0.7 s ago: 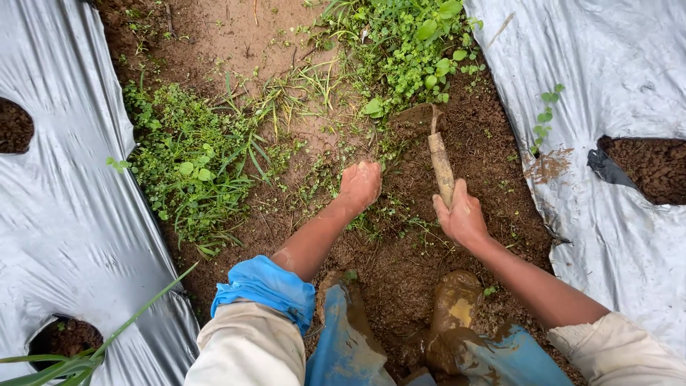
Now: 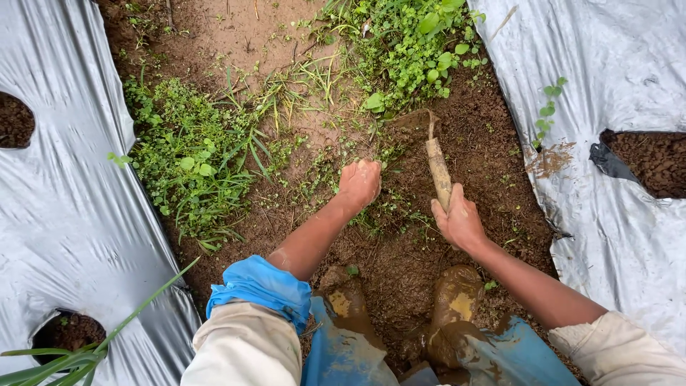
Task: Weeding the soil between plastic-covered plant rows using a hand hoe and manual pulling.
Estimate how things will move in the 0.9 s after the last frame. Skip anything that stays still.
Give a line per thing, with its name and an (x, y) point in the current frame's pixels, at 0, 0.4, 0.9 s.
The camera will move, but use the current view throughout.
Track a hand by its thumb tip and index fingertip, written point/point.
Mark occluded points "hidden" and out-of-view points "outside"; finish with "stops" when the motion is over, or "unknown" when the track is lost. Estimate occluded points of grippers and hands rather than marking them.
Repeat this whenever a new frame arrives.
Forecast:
hand hoe with wooden handle: (436, 159) (435, 188) (430, 196)
left hand: (373, 169)/(374, 182) (373, 183)/(373, 193) (372, 186)/(381, 180)
right hand: (435, 202)/(442, 199) (434, 233)/(441, 230) (429, 239)/(439, 234)

